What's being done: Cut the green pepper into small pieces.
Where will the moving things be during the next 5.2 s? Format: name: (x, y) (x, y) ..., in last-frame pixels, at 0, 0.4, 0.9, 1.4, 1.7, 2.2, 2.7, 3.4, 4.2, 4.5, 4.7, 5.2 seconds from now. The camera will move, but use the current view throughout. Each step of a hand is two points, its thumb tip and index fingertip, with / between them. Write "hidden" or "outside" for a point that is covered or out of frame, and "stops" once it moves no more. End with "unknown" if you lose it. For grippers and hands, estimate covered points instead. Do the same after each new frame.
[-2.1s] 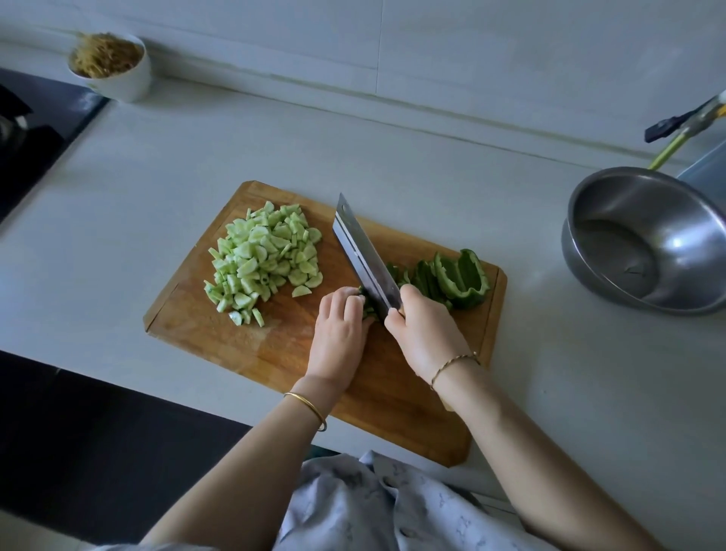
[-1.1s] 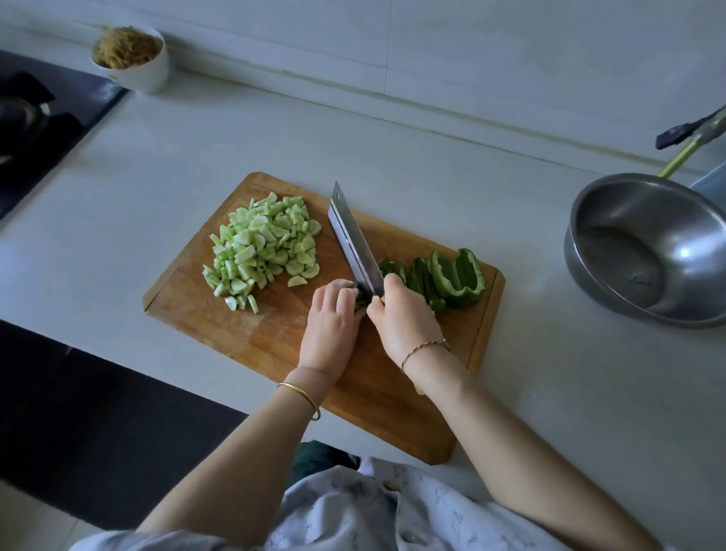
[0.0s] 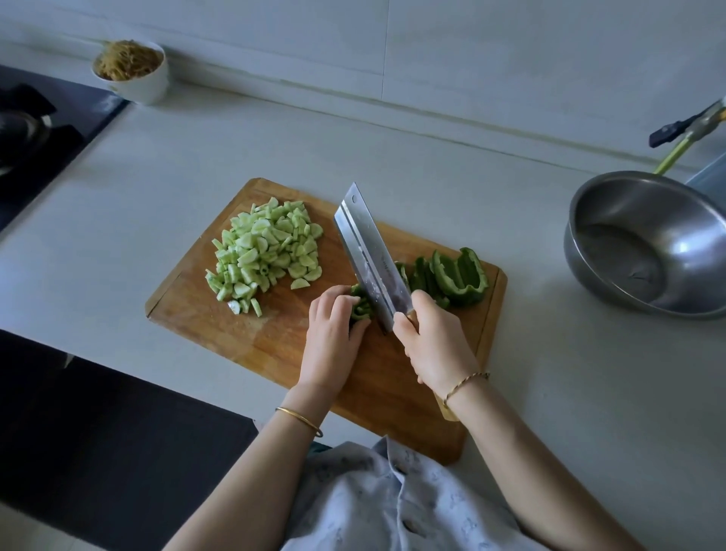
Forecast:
left hand: (363, 320)/(356, 306) (362, 318)/(354, 308) (360, 315)/(353, 305) (359, 314)/(354, 302) (358, 313)/(355, 303) (361, 313)/(357, 302) (364, 313)/(359, 304) (365, 316)/(354, 290) (361, 303)/(359, 293) (364, 299)/(364, 296) (362, 300)/(363, 301) (359, 295)/(362, 291)
right hand: (396, 308)/(407, 321) (390, 304)/(404, 318) (381, 300)/(387, 308) (387, 300)/(393, 307) (384, 301)/(390, 310) (388, 292)/(391, 298) (385, 290)/(389, 296) (405, 297)/(416, 313) (396, 303)/(402, 311) (399, 305)/(407, 315) (398, 304)/(403, 313) (389, 293)/(395, 302)

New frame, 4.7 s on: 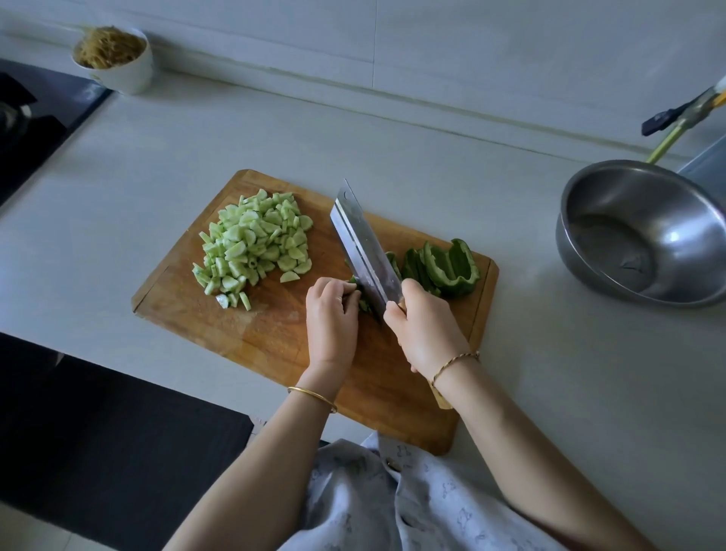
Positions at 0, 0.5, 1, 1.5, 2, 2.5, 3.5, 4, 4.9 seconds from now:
steel cleaver with wooden handle: (368, 250) (356, 241) (356, 241) (375, 236) (362, 246) (361, 239) (363, 256) (363, 246) (361, 250)
bunch of green pepper strips: (360, 294) (360, 290) (359, 290) (358, 293) (360, 296) (359, 297) (349, 303) stops
left hand: (353, 292)/(354, 294) (350, 288)/(353, 284) (349, 289)/(353, 284) (350, 293)/(350, 279) (345, 296)/(349, 281) (347, 293)/(347, 278) (348, 304)/(348, 296) (349, 307)/(350, 301) (346, 301)/(348, 297)
right hand: (388, 297)/(393, 305) (379, 286)/(385, 295) (374, 287)/(380, 294) (395, 280)/(404, 294) (381, 291)/(388, 301) (377, 279)/(381, 286) (383, 296)/(387, 304) (379, 286)/(383, 293) (376, 291)/(380, 296)

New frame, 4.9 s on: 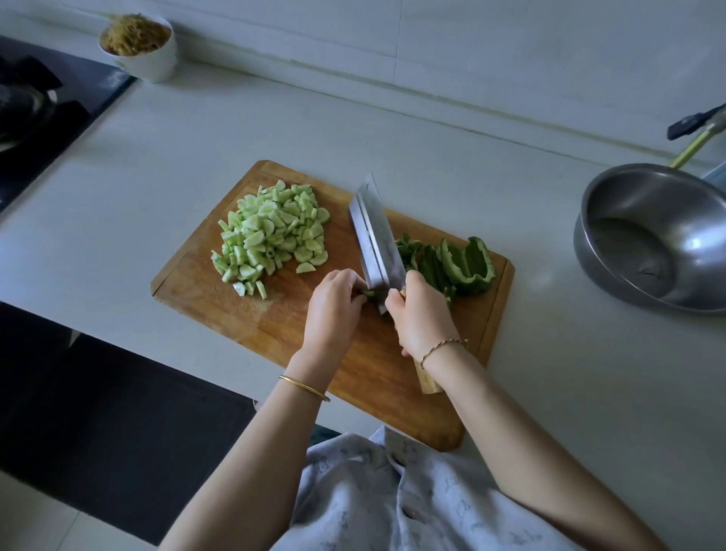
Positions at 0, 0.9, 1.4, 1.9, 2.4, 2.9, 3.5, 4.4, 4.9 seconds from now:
steel cleaver with wooden handle: (379, 243) (379, 237) (439, 213) (467, 204) (470, 209) (477, 210) (475, 199) (396, 263) (412, 247)
bunch of green pepper strips: (366, 294) (371, 293) (396, 299) (423, 293) (405, 286) (405, 286) (405, 286) hidden hidden
bunch of green pepper strips: (425, 260) (425, 260) (425, 260) (425, 260) (425, 260) (433, 270) (410, 251) (331, 256) (362, 305)
left hand: (361, 294)/(363, 290) (361, 293)/(361, 293) (398, 311)/(390, 287) (414, 305)/(413, 269) (443, 317)/(437, 280) (420, 307)/(414, 306) (393, 263)/(394, 257) (323, 263)/(323, 257) (339, 320)/(349, 316)
right hand: (392, 285)/(395, 290) (391, 279)/(395, 285) (458, 261)/(469, 276) (488, 256)/(502, 269) (486, 256)/(500, 272) (493, 258)/(506, 272) (488, 251)/(506, 272) (416, 300)/(421, 310) (432, 286)/(435, 293)

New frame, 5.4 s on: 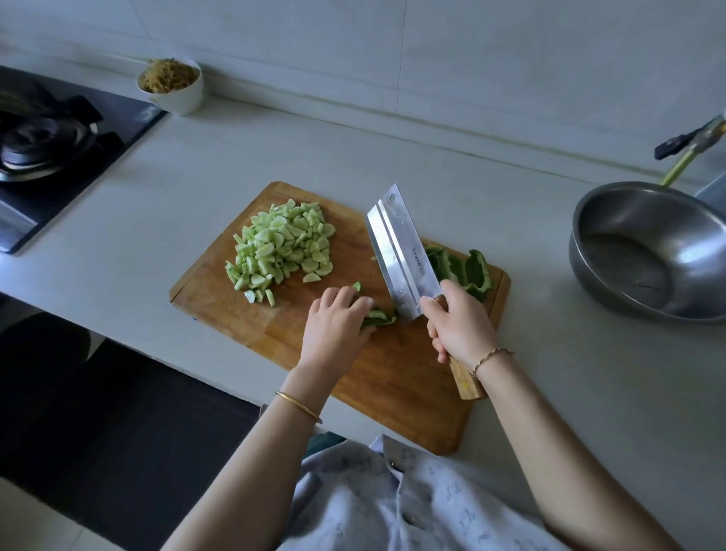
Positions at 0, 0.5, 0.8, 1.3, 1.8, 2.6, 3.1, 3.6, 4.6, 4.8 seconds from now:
steel cleaver with wooden handle: (404, 255) (388, 251) (386, 250) (384, 258) (379, 257) (391, 246) (379, 260) (385, 251) (378, 256) (385, 241)
bunch of green pepper strips: (368, 311) (366, 298) (366, 294) (370, 292) (371, 291) (370, 291) (368, 293) (368, 291) (364, 297) (367, 291)
left hand: (371, 328)/(367, 305) (363, 308)/(360, 290) (366, 307)/(361, 297) (362, 301)/(362, 304) (370, 306)/(370, 303) (374, 305)/(370, 300) (365, 313)/(365, 311) (366, 310)/(366, 311) (362, 312)/(360, 312) (368, 308)/(365, 300)
right hand: (424, 294)/(432, 307) (406, 292)/(411, 302) (404, 290)/(412, 303) (404, 298)/(412, 311) (401, 299)/(413, 311) (408, 284)/(410, 294) (399, 298)/(406, 309) (399, 288)/(402, 298) (394, 294)/(398, 303) (401, 286)/(405, 300)

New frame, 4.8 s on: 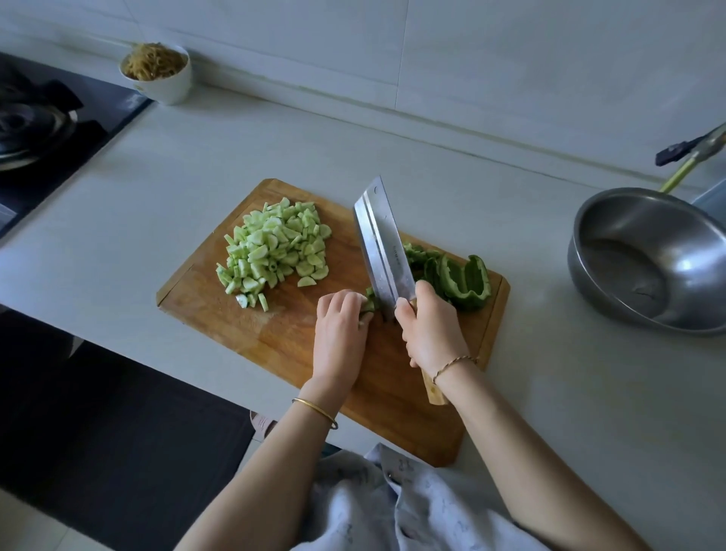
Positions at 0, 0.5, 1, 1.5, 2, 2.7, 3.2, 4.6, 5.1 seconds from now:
steel cleaver with wooden handle: (385, 248) (377, 263) (370, 261) (377, 263) (366, 260) (376, 267) (367, 268) (376, 265) (377, 264)
bunch of green pepper strips: (368, 303) (361, 308) (363, 308) (363, 311) (363, 312) (358, 311) (359, 309) (358, 314) (351, 313)
left hand: (365, 314)/(362, 305) (360, 322)/(355, 307) (360, 319)/(358, 311) (363, 319)/(361, 308) (365, 316)/(362, 310) (361, 318)/(358, 308) (358, 317)/(359, 314) (357, 318)/(358, 317) (351, 317)/(346, 317)
right hand: (400, 294)/(405, 308) (396, 308)/(403, 320) (388, 303)/(395, 313) (394, 306)/(403, 322) (385, 304)/(392, 313) (397, 308)/(403, 321) (391, 310)/(397, 321) (388, 306)/(391, 315) (394, 306)/(401, 322)

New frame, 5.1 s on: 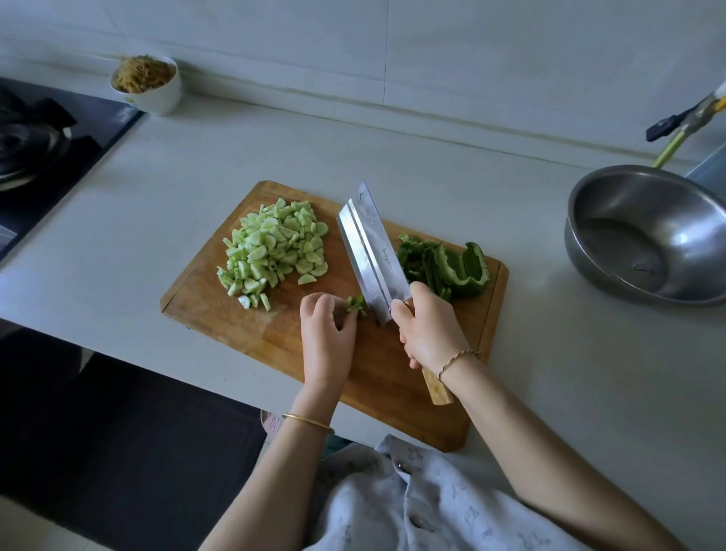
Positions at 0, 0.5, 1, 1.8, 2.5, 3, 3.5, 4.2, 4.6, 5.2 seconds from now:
steel cleaver with wooden handle: (374, 256) (369, 263) (380, 254) (375, 260) (362, 261) (372, 252) (362, 264) (359, 263) (405, 226) (483, 188)
bunch of green pepper strips: (353, 307) (353, 306) (364, 299) (363, 298) (359, 302) (355, 304) (350, 301) (355, 303) (373, 290) (406, 295)
left hand: (353, 311)/(348, 311) (355, 305)/(349, 313) (356, 299)/(351, 305) (355, 309)/(352, 306) (357, 309)/(354, 307) (358, 312)/(355, 299) (352, 305)/(345, 290) (352, 304)/(353, 295) (364, 294)/(362, 289) (410, 255)/(407, 229)
right hand: (394, 296)/(402, 311) (393, 304)/(402, 318) (402, 296)/(410, 308) (399, 301)/(406, 312) (386, 301)/(397, 311) (391, 296)/(398, 311) (388, 305)/(396, 318) (381, 302)/(387, 308) (423, 272)/(430, 287) (500, 244)/(516, 255)

